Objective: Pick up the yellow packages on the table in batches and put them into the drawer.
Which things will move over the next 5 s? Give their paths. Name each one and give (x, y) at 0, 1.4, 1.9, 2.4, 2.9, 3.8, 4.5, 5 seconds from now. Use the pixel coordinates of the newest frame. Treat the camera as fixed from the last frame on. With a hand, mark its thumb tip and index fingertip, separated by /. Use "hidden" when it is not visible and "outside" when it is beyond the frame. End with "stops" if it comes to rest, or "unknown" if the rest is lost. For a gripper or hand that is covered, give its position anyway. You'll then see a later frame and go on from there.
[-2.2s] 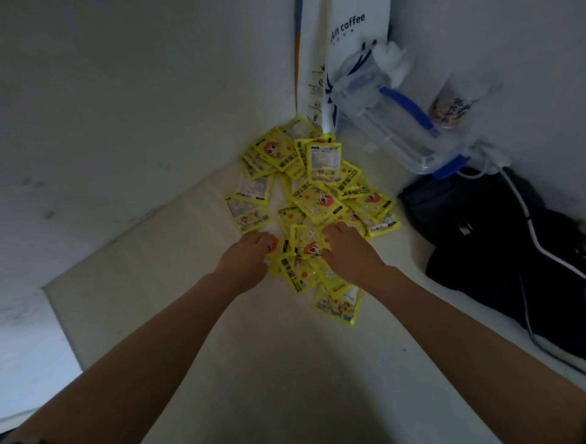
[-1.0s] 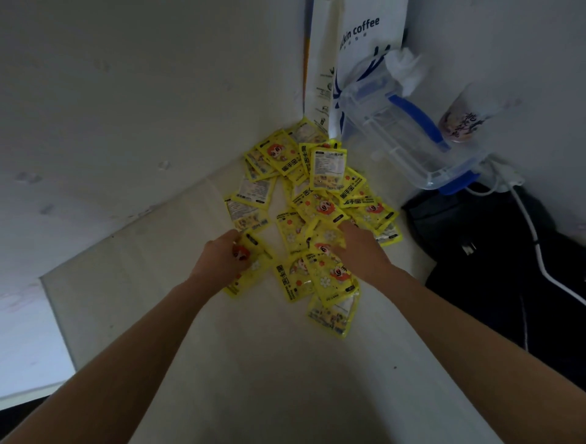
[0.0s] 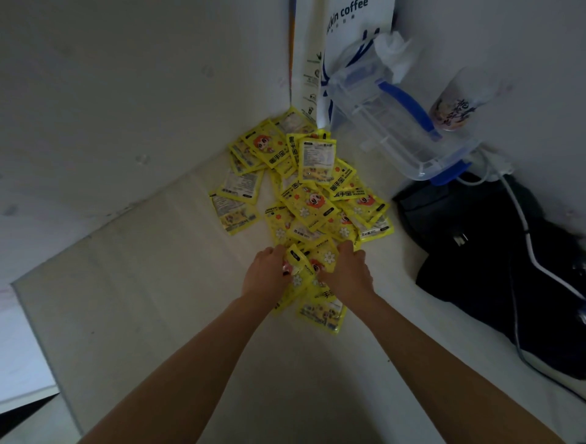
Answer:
bunch of yellow packets: (294, 275) (231, 207) (242, 205) (227, 231) (241, 275) (279, 441) outside outside
bunch of yellow packets: (322, 261) (321, 159) (317, 160) (324, 165) (334, 240) outside outside outside
left hand: (289, 269)/(283, 262) (232, 199)/(229, 204) (241, 201)/(237, 200) (229, 227)/(222, 226) (242, 273)/(236, 270) outside/(279, 420) outside outside
right hand: (315, 267)/(338, 250) (317, 160)/(328, 161) (308, 160)/(321, 167) (318, 166)/(325, 162) (329, 241)/(337, 227) outside outside outside

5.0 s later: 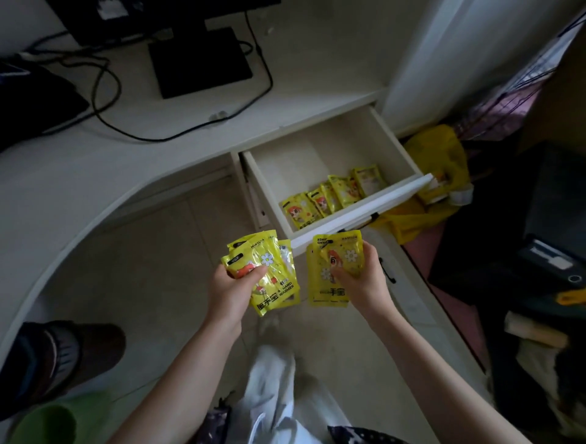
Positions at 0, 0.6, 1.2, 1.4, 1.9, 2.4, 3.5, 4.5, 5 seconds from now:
bunch of yellow packets: (263, 271) (296, 188) (292, 172) (290, 176) (289, 181) (284, 180) (284, 180) hidden hidden
bunch of yellow packets: (336, 267) (349, 177) (319, 162) (314, 164) (311, 171) (308, 169) (308, 169) hidden hidden
left hand: (267, 269)/(251, 262) (300, 185)/(288, 180) (297, 169)/(288, 167) (295, 172)/(286, 173) (295, 178)/(278, 180) (284, 173)/(276, 167) (71, 383)/(63, 374) outside outside
right hand: (332, 268)/(350, 244) (345, 174)/(353, 172) (321, 160)/(324, 153) (314, 164)/(316, 159) (328, 166)/(326, 160) (337, 156)/(331, 154) (120, 289)/(117, 281) outside outside

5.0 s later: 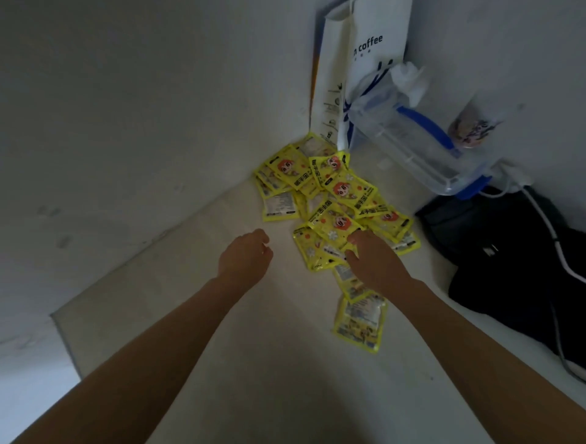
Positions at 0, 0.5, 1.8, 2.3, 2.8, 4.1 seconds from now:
bunch of yellow packets: (280, 205) (283, 206) (298, 241) (313, 238) (300, 244) (329, 234)
bunch of yellow packets: (336, 222) (330, 220) (381, 224) (384, 229) (389, 249) (398, 263)
left hand: (265, 246)/(266, 239) (277, 196)/(252, 197) (303, 244)/(298, 241) (314, 236)/(309, 239) (304, 243)/(298, 245) (331, 236)/(329, 231)
right hand: (348, 249)/(349, 239) (328, 223)/(344, 208) (382, 226)/(388, 224) (387, 227)/(393, 223) (389, 243)/(399, 244) (396, 260)/(406, 265)

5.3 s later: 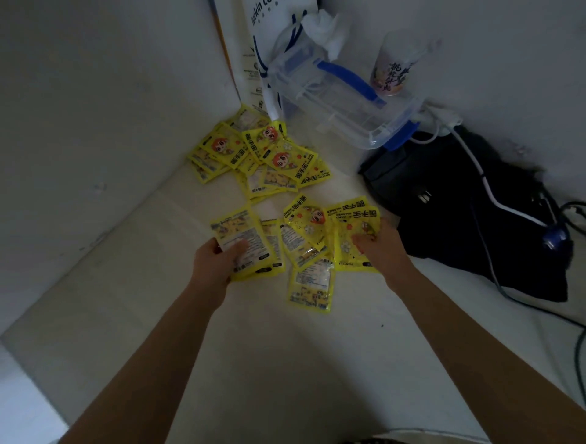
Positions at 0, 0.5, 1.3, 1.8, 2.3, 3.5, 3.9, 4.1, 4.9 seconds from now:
bunch of yellow packets: (246, 243) (264, 323) outside outside outside outside outside outside outside
bunch of yellow packets: (354, 234) (350, 340) outside outside outside outside outside outside outside
left hand: (247, 245)/(242, 236) (259, 326)/(260, 314) outside outside outside outside outside outside outside
right hand: (354, 236)/(358, 231) (352, 343)/(359, 329) outside outside outside outside outside outside outside

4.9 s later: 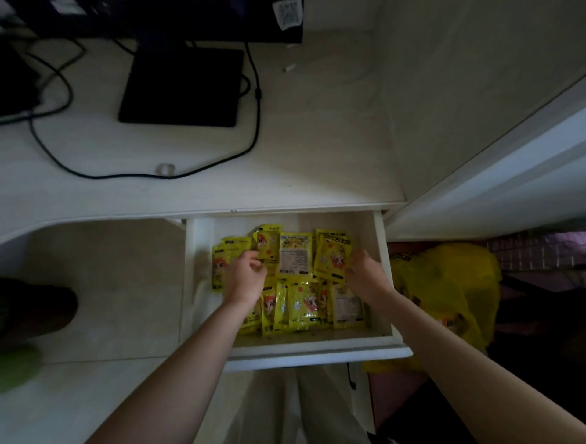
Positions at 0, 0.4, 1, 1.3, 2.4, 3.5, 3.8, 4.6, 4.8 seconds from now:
left hand: (263, 266)/(257, 253) (207, 321)/(206, 300) outside outside outside outside outside outside outside
right hand: (351, 269)/(351, 262) (283, 306)/(279, 283) (94, 414)/(94, 391) outside outside outside outside outside outside

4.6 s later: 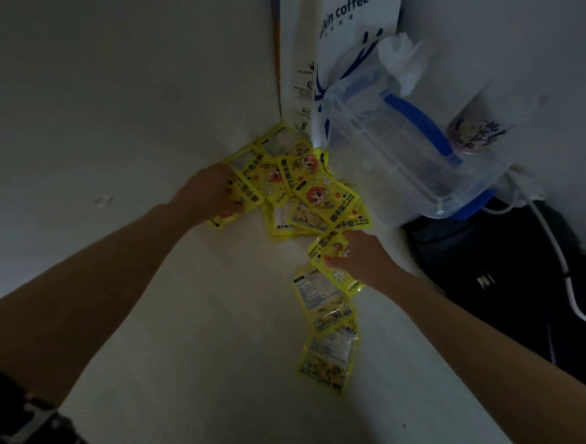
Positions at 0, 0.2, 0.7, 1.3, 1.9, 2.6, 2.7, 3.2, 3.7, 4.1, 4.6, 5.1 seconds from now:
bunch of yellow packets: (234, 196) (241, 179) (260, 175) (246, 190) (249, 228) (295, 233) (291, 237) (262, 289) (267, 382) outside outside hidden
bunch of yellow packets: (336, 262) (333, 221) (322, 201) (322, 211) (346, 261) (328, 304) (326, 304) (332, 303) (366, 333) outside outside outside
left hand: (240, 210)/(232, 181) (251, 191)/(238, 169) (274, 196)/(272, 166) (246, 208)/(234, 173) (261, 225)/(251, 211) (300, 213)/(280, 221) (296, 217)/(277, 225) (265, 260)/(254, 260) (268, 330)/(256, 321) (264, 433)/(253, 405) outside outside
right hand: (323, 259)/(336, 244) (324, 219)/(340, 213) (312, 199)/(327, 196) (320, 209)/(332, 194) (336, 254)/(345, 241) (326, 294)/(340, 290) (325, 292)/(338, 289) (325, 293)/(334, 292) (361, 321)/(365, 313) outside/(370, 441) outside outside

